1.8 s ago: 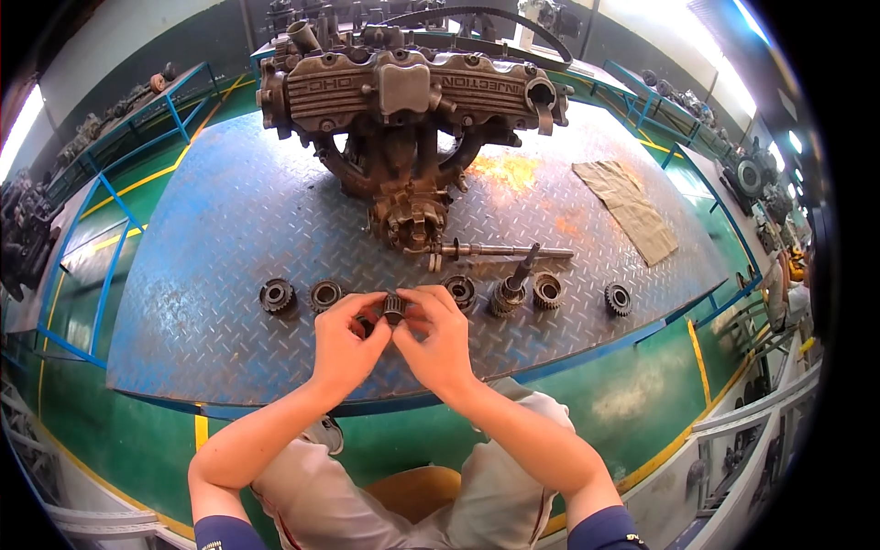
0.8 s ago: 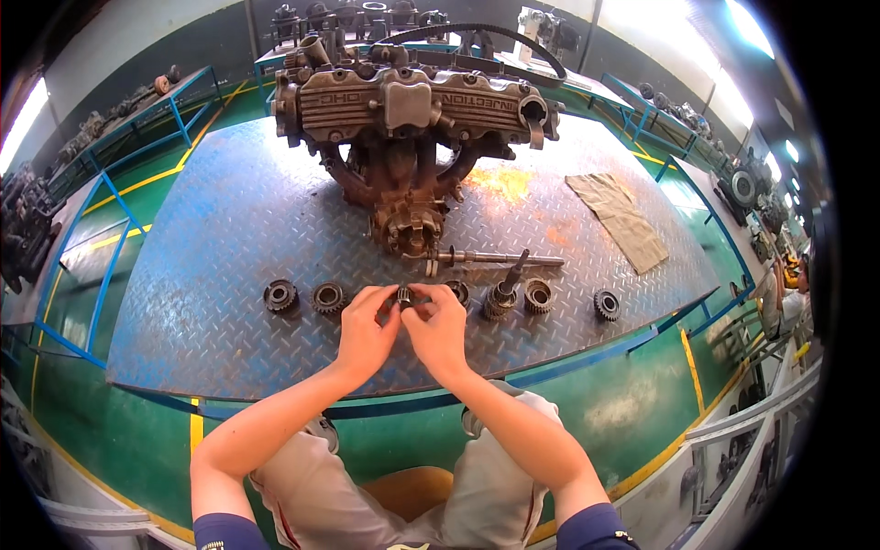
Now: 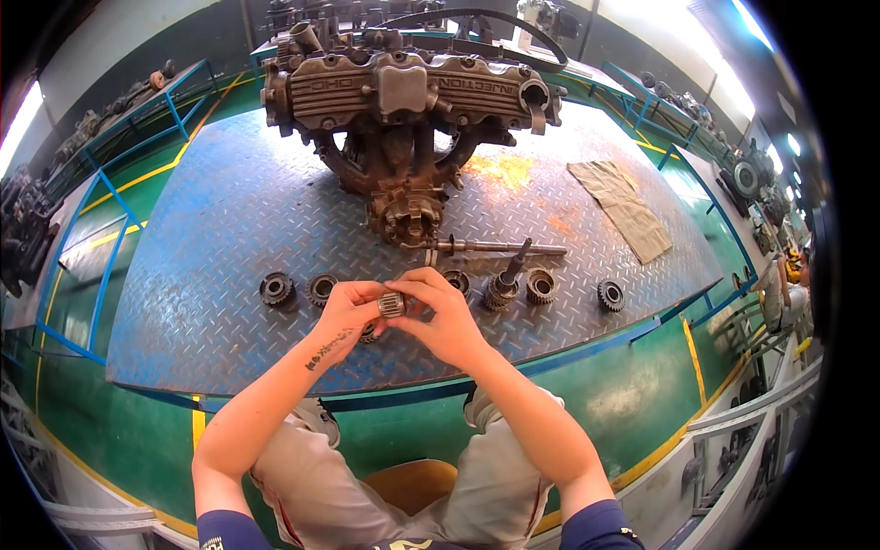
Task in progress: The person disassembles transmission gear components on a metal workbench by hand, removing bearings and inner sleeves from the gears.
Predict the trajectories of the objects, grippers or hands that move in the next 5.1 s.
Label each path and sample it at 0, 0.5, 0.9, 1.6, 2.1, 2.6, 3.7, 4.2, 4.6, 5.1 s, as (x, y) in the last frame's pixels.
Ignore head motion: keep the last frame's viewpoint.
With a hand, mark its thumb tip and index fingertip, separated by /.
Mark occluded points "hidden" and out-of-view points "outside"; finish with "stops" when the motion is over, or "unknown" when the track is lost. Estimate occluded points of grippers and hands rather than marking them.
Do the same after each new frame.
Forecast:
needle roller bearing: (390, 304) (390, 303) (385, 294) (372, 296) hidden hidden hidden (379, 315) (386, 323) hidden
small steel inner sleeve: hidden hidden hidden hidden (422, 273) (416, 282) hidden (396, 312) (401, 316) (402, 303)
dark steel transmission gear: (367, 333) (367, 333) (367, 333) (367, 333) (367, 333) (368, 309) hidden (364, 327) (364, 327) (377, 317)
left hand: (392, 299)/(400, 297) (381, 298)/(396, 292) (376, 295)/(384, 289) (361, 286)/(377, 289) (347, 292)/(353, 296) (353, 288)/(357, 286) (348, 303)/(357, 296) (390, 327)/(394, 303) (391, 338)/(394, 310) (387, 324)/(384, 297)
right hand: (397, 321)/(394, 286) (392, 323)/(399, 289) (385, 322)/(387, 313) (379, 313)/(389, 311) (412, 281)/(433, 279) (408, 295)/(422, 280) (385, 347)/(381, 327) (410, 324)/(407, 302) (410, 328)/(403, 295) (410, 320)/(398, 285)

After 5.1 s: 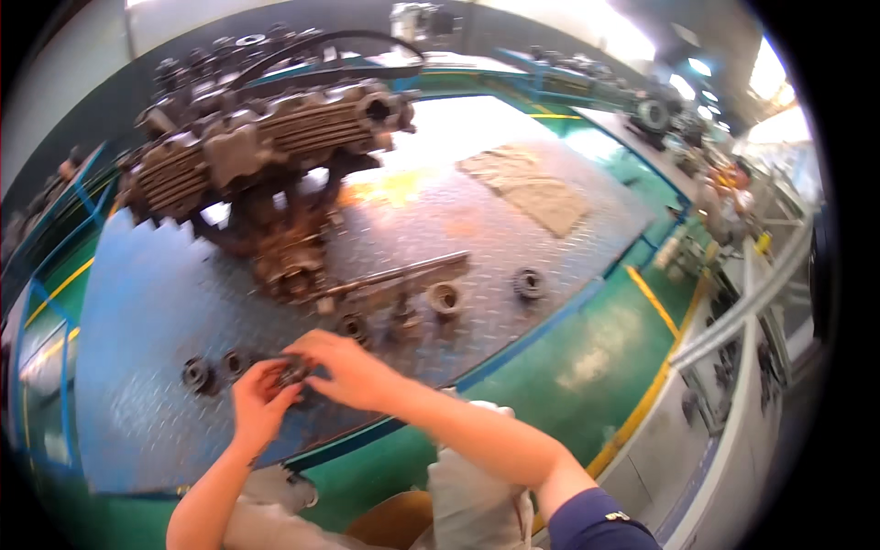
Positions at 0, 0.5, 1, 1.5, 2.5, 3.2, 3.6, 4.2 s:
small steel inner sleeve: (298, 366) (288, 369) (286, 358) (286, 355) hidden (323, 374) (331, 363) (323, 375)
dark steel transmission gear: (285, 384) hidden hidden hidden (288, 371) (307, 377) (317, 381) (308, 377)
left hand: (296, 387)/(287, 361) (277, 378)/(273, 357) (277, 366)/(269, 344) (285, 364)/(286, 342) (289, 379)/(289, 349) (329, 386)/(322, 356) (327, 394)/(319, 363) (323, 390)/(314, 370)
right hand: (313, 380)/(288, 350) (304, 380)/(281, 359) (297, 378)/(285, 358) (294, 368)/(283, 345) (299, 382)/(289, 360) (327, 384)/(313, 363) (336, 373)/(329, 353) (333, 383)/(320, 365)

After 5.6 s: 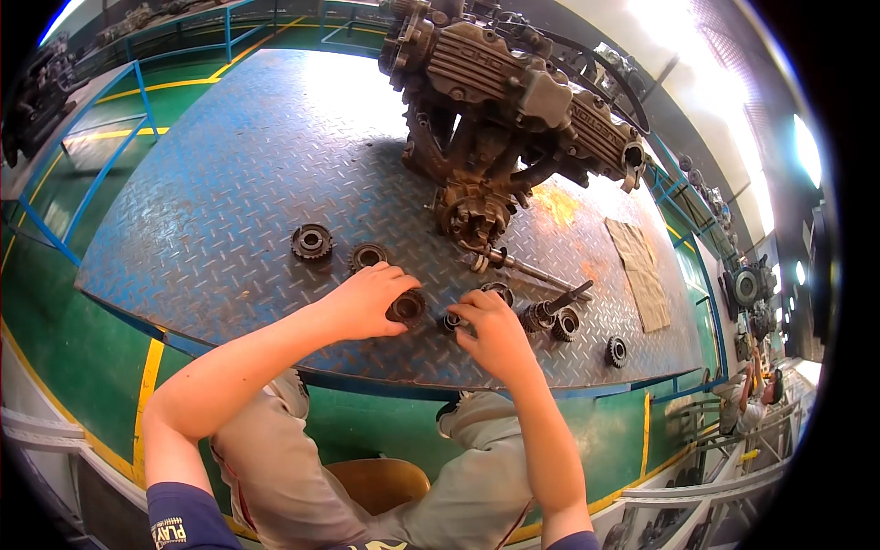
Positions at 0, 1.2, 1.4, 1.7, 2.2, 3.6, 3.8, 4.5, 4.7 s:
small steel inner sleeve: (451, 320) (450, 320) (451, 320) (450, 319) (450, 316) (438, 310) (434, 308) hidden hidden
right hand: (465, 331)/(457, 311) (457, 330)/(450, 307) (456, 329)/(450, 307) (456, 329)/(449, 303) (457, 329)/(452, 305) (438, 326)/(436, 301) (435, 320)/(434, 301) (443, 327)/(435, 301) (445, 328)/(436, 300)

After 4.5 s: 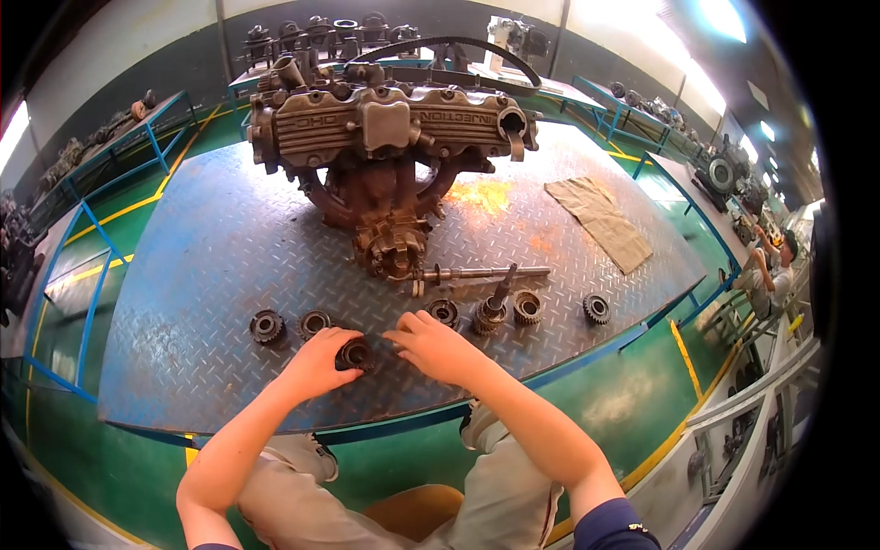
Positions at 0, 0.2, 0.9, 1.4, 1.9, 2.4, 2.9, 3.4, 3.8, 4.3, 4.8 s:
right hand: (405, 357)/(387, 336) (406, 357)/(388, 335) (410, 353)/(394, 329) (421, 358)/(406, 325) (408, 352)/(408, 339) (428, 346)/(410, 315) (372, 360)/(364, 339) (336, 357)/(336, 323) (321, 357)/(326, 308) (314, 365)/(318, 352) (319, 370)/(320, 355)

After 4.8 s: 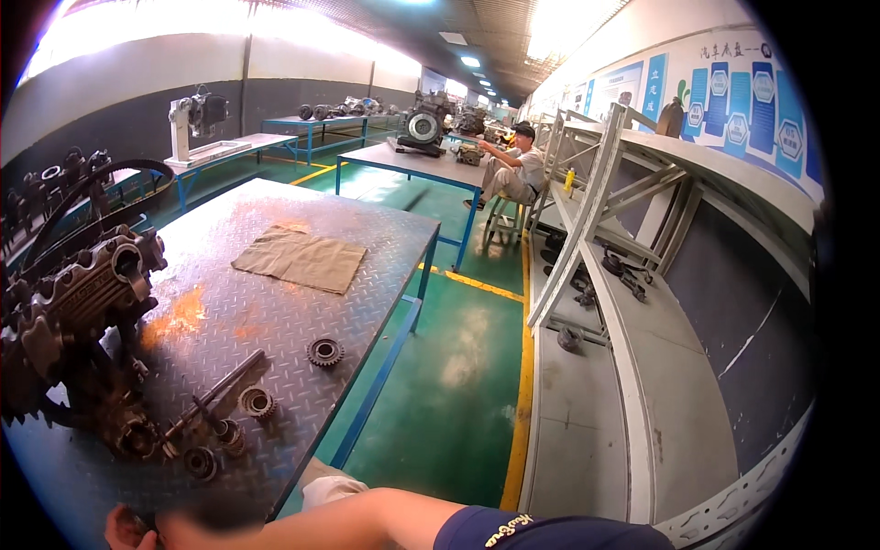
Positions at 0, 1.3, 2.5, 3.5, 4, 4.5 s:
left hand: (150, 532)/(123, 505) (141, 524)/(120, 504) (168, 527)/(139, 493) (164, 530)/(134, 503) (157, 534)/(127, 507) (154, 534)/(118, 509)
right hand: outside/(174, 545) (159, 521)/(132, 482) (151, 521)/(154, 499) (146, 510)/(149, 506) (143, 507)/(135, 487) (148, 503)/(136, 463)

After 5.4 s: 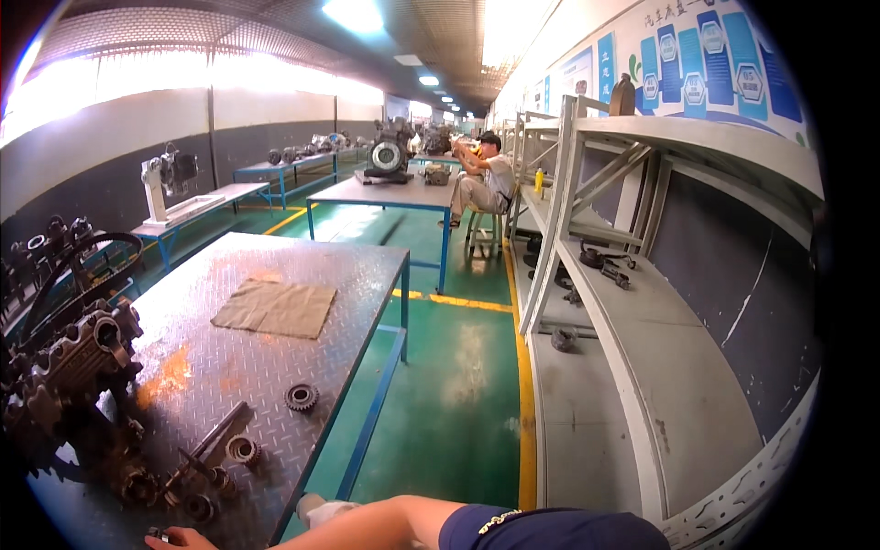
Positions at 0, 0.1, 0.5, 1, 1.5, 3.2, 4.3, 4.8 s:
dark steel transmission gear: (159, 535) (159, 538) (158, 549) outside outside hidden outside outside
left hand: outside outside outside/(144, 546) outside outside outside outside outside
right hand: (145, 538)/outside (146, 537)/(163, 549) (149, 539)/(149, 537) (147, 541)/outside outside outside outside outside

